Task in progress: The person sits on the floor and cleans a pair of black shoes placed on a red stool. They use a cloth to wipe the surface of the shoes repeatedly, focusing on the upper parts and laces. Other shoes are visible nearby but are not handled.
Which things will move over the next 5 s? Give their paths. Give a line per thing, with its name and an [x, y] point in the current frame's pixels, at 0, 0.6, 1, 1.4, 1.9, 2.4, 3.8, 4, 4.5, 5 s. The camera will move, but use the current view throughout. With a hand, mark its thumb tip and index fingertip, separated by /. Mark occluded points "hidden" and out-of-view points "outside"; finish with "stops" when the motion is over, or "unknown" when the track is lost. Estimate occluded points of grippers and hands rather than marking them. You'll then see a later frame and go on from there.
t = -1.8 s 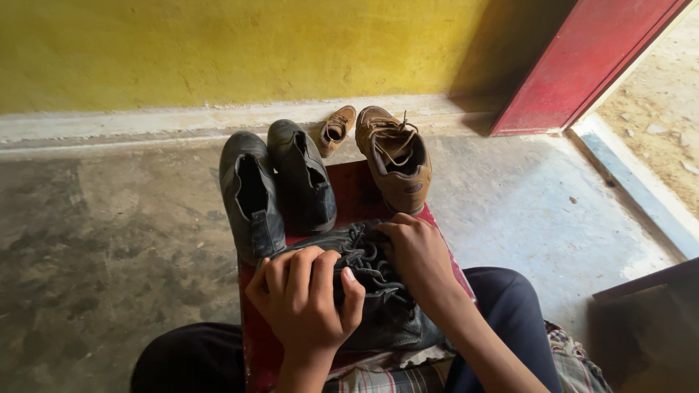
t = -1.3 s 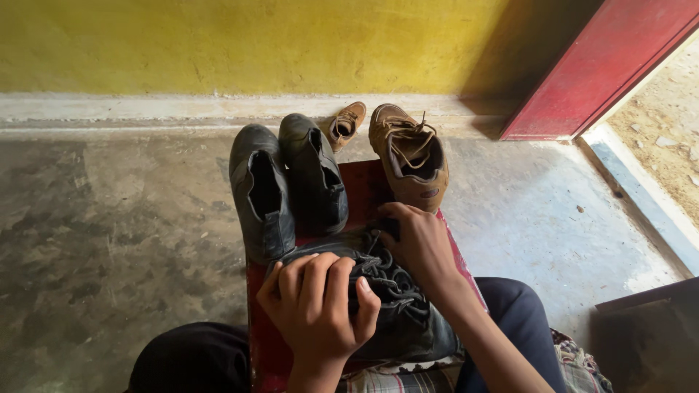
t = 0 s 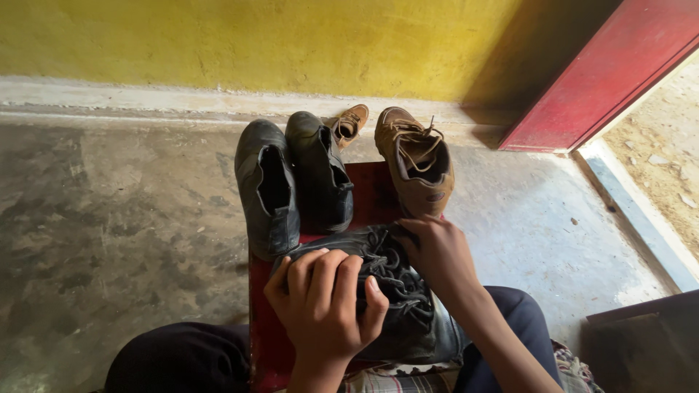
small black cleaning cloth: [405, 236] [426, 257] [398, 217] [423, 261] [398, 228] [393, 220] [403, 238] [394, 226] [423, 263] [445, 258]
right hand: [401, 239]/[400, 220] [422, 260]/[416, 242] [395, 223]/[401, 208] [427, 267]/[419, 250] [406, 234]/[402, 218] [400, 224]/[398, 215] [413, 245]/[407, 233] [404, 232]/[402, 225] [428, 266]/[424, 253] [443, 259]/[441, 250]

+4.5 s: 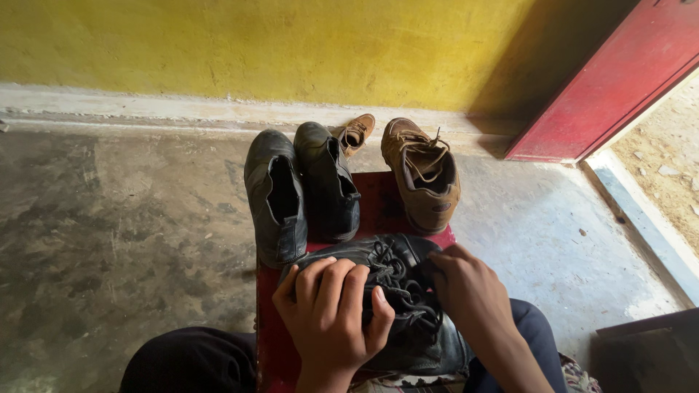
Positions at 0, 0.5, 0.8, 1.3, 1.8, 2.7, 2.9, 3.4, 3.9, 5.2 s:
small black cleaning cloth: [428, 270] [449, 265] [428, 258] [377, 235] [394, 246] [404, 247] [383, 235] [420, 273] [395, 248] [391, 241]
right hand: [433, 272]/[429, 259] [448, 266]/[446, 257] [433, 265]/[427, 249] [384, 238]/[372, 225] [404, 253]/[386, 239] [410, 258]/[400, 241] [393, 239]/[380, 223] [424, 280]/[407, 257] [397, 253]/[390, 236] [392, 247]/[383, 229]

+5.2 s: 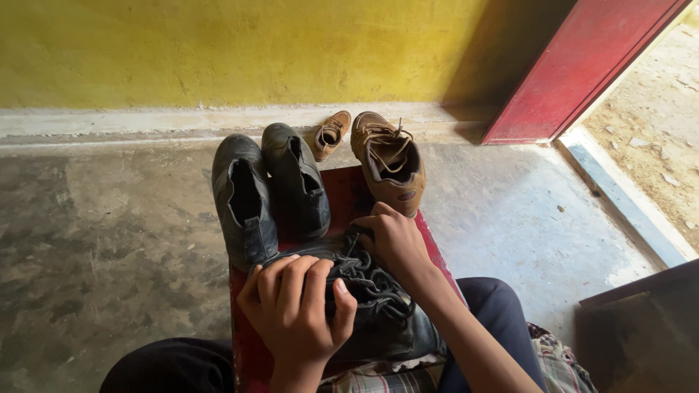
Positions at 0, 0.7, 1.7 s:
small black cleaning cloth: [362, 233] [359, 227] [378, 242]
right hand: [363, 239]/[354, 222] [363, 231]/[353, 216] [378, 252]/[373, 235]

